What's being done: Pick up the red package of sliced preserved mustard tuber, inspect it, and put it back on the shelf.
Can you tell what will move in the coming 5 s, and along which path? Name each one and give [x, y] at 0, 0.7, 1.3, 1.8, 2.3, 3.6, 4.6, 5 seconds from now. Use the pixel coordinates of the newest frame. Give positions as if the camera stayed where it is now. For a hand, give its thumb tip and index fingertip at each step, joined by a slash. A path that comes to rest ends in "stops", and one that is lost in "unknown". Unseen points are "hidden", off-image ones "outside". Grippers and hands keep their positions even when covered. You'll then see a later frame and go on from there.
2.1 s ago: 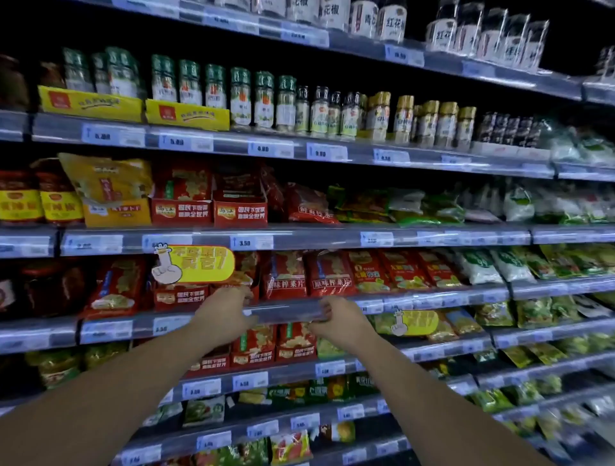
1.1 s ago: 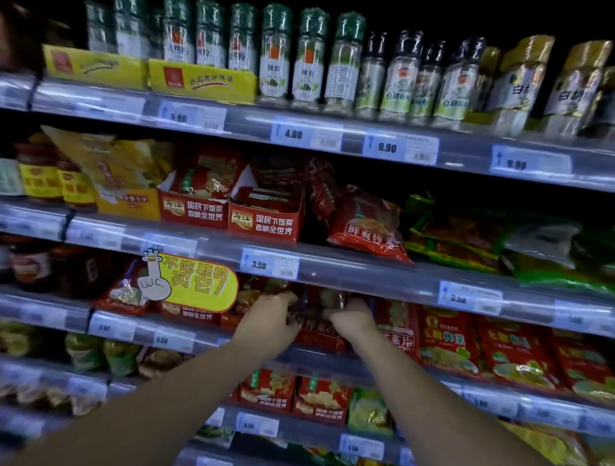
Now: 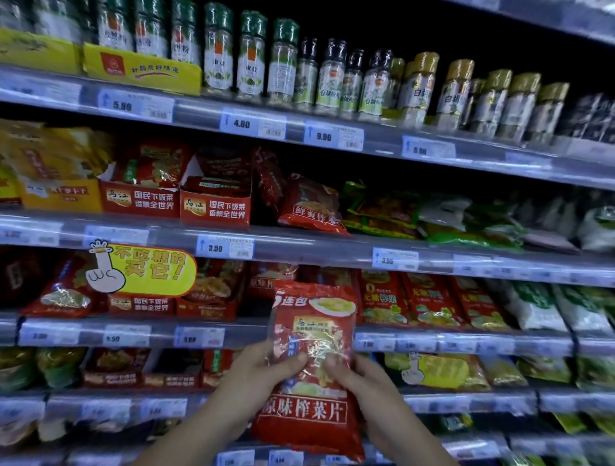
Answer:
red package of sliced mustard tuber: [312, 365] [373, 385] [360, 380] [351, 388] [325, 354] [276, 288] stops
red package of sliced mustard tuber: [339, 287] [339, 287] [339, 287] [339, 287] [339, 287] [333, 298] [379, 321] [420, 367]
left hand: [308, 354]/[310, 350] [360, 326]/[358, 341] [321, 302]/[317, 324] [263, 303]/[277, 307] [326, 349]/[323, 351] [299, 313]/[305, 292] [382, 320]/[373, 310] [412, 357]/[405, 353]
right hand: [320, 361]/[319, 357] [388, 375]/[377, 373] [380, 374]/[370, 370] [367, 376]/[355, 375] [349, 359]/[340, 347] [352, 295]/[358, 300] [391, 344]/[384, 323] [437, 329]/[419, 345]

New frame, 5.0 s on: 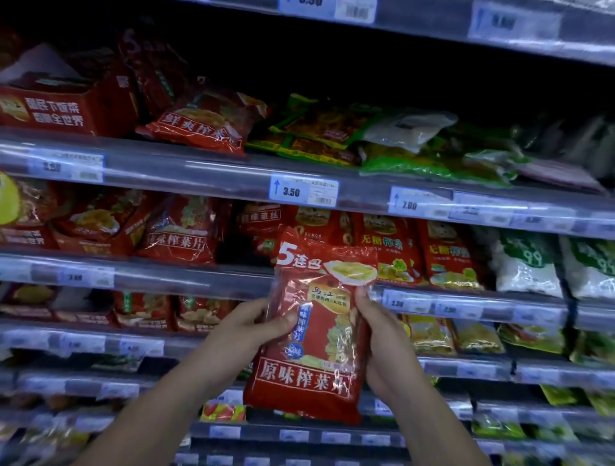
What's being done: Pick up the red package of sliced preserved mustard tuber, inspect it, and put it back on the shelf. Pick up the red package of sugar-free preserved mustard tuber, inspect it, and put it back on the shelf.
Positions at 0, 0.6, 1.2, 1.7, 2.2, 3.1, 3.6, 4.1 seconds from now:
red package of sliced mustard tuber: [313, 329] [322, 364] [302, 335] [281, 285] [252, 251] [253, 236] stops
red sugar-free mustard tuber packet with a zero mark: [315, 225] [315, 225] [315, 225] [315, 225] [315, 225] [305, 242] [312, 241] [344, 284]
left hand: [298, 317]/[302, 310] [281, 279]/[300, 294] [253, 251]/[276, 262] [276, 300]/[274, 287] [219, 264]/[213, 234] [237, 269]/[248, 246] [239, 270]/[249, 250] [336, 286]/[335, 284]
right hand: [345, 284]/[334, 301] [357, 299]/[343, 305] [313, 376]/[312, 340] [293, 312]/[297, 280] [265, 263]/[282, 237] [322, 242]/[332, 233] [316, 234]/[334, 227] [353, 283]/[353, 274]

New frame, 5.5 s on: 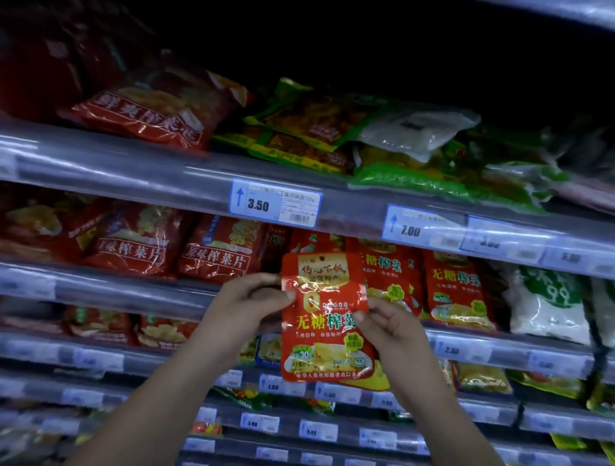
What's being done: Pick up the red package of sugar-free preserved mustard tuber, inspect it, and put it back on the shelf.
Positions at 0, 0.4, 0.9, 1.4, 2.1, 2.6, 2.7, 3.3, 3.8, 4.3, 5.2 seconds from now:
red sugar-free mustard tuber packet with a zero mark: [326, 317] [311, 311] [298, 258] stops
red sugar-free mustard tuber packet: [386, 274] [386, 274] [386, 274] [386, 274] [389, 277] [415, 288] [428, 305] [433, 372] [458, 380] [412, 308] [390, 276]
left hand: [290, 297]/[295, 290] [271, 306]/[282, 294] [238, 293]/[246, 267] [263, 289]/[279, 272] [369, 285]/[348, 262] [396, 291]/[389, 274] [410, 312]/[406, 297] [417, 326]/[404, 314] [408, 303]/[426, 327] [380, 301]/[386, 299] [365, 297]/[376, 287]
right hand: [355, 314]/[344, 306] [338, 321]/[339, 294] [331, 267]/[335, 236] [359, 262]/[350, 253] [430, 300]/[421, 286] [444, 285]/[442, 281] [448, 292]/[436, 289] [450, 355]/[431, 332] [471, 350]/[442, 331] [438, 319]/[434, 300] [445, 293]/[438, 280]

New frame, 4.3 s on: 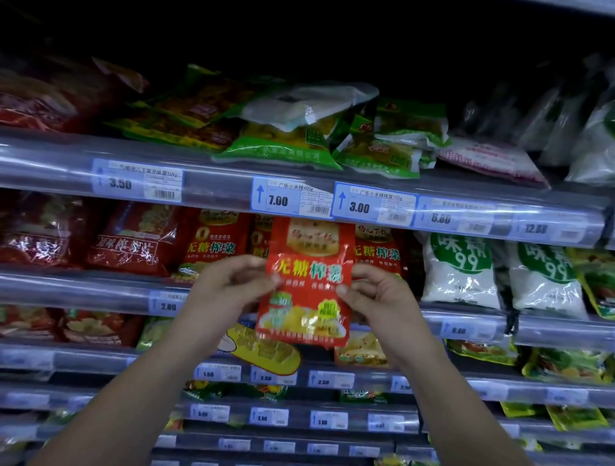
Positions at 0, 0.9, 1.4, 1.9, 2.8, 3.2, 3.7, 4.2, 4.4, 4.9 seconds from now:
red sugar-free mustard tuber packet: [307, 281] [286, 252] stops
red sugar-free mustard tuber packet: [379, 251] [379, 251] [380, 261] [372, 261] [381, 338] [386, 350] [406, 365] [383, 340] [391, 308] [362, 256]
left hand: [272, 275]/[276, 272] [269, 274]/[281, 264] [361, 273]/[345, 248] [339, 259]/[345, 256] [363, 334]/[367, 330] [368, 306]/[369, 298] [388, 295]/[403, 303] [352, 268]/[363, 286] [379, 314]/[371, 307] [340, 281]/[342, 241]
right hand: [338, 290]/[338, 273] [355, 267]/[349, 254] [392, 297]/[380, 280] [405, 302]/[397, 285] [417, 338]/[396, 327] [423, 310]/[403, 308] [453, 302]/[419, 312] [420, 338]/[401, 334] [424, 321]/[409, 310] [393, 280]/[403, 246]

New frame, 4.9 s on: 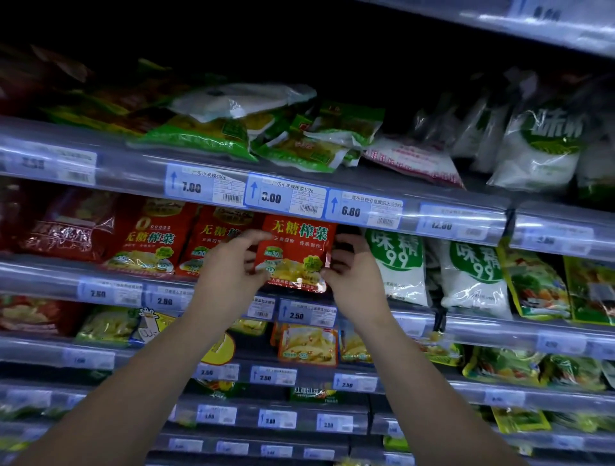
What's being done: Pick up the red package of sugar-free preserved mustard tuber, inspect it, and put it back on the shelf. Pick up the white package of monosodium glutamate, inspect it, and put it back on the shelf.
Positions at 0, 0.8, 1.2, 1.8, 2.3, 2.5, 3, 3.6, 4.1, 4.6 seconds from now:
white and green MSG bag: [397, 265] [397, 265] [400, 264] [405, 310] [396, 350] [390, 358] [390, 362] [409, 334] [403, 298] [381, 263]
left hand: [270, 273]/[274, 234] [349, 268]/[338, 237] [396, 266]/[376, 249] [405, 314]/[397, 294] [364, 315]/[371, 329] [358, 302]/[369, 308] [351, 276]/[354, 293] [395, 324]/[395, 314] [385, 304]/[379, 295] [371, 272]/[349, 243]
right hand: [324, 274]/[334, 241] [417, 284]/[419, 266] [423, 283]/[431, 283] [421, 305]/[403, 301] [433, 318]/[403, 313] [432, 314]/[404, 322] [429, 318]/[396, 332] [452, 296]/[416, 301] [418, 322]/[411, 302] [394, 276]/[402, 252]

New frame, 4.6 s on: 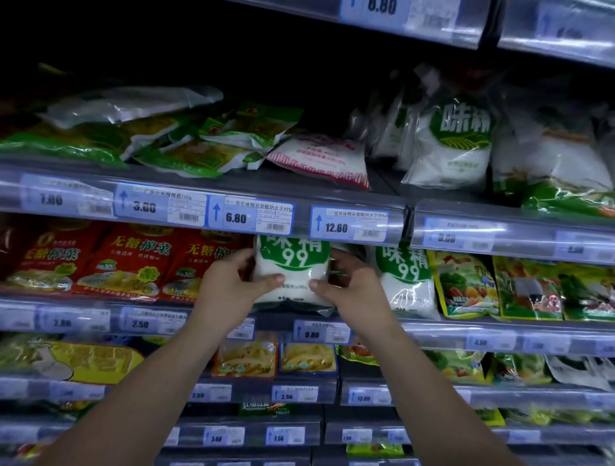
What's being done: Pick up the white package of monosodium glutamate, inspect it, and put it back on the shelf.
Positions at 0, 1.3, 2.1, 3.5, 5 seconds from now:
white and green MSG bag: [406, 279] [408, 277] [404, 281] [476, 370] [415, 290]
left hand: [283, 280]/[267, 250] [399, 281]/[366, 261] [394, 276]/[376, 267] [431, 299]/[441, 303] [398, 312]/[366, 280]
right hand: [309, 282]/[319, 256] [444, 305]/[437, 290] [458, 291]/[451, 286] [506, 314]/[464, 318] [425, 300]/[431, 282]

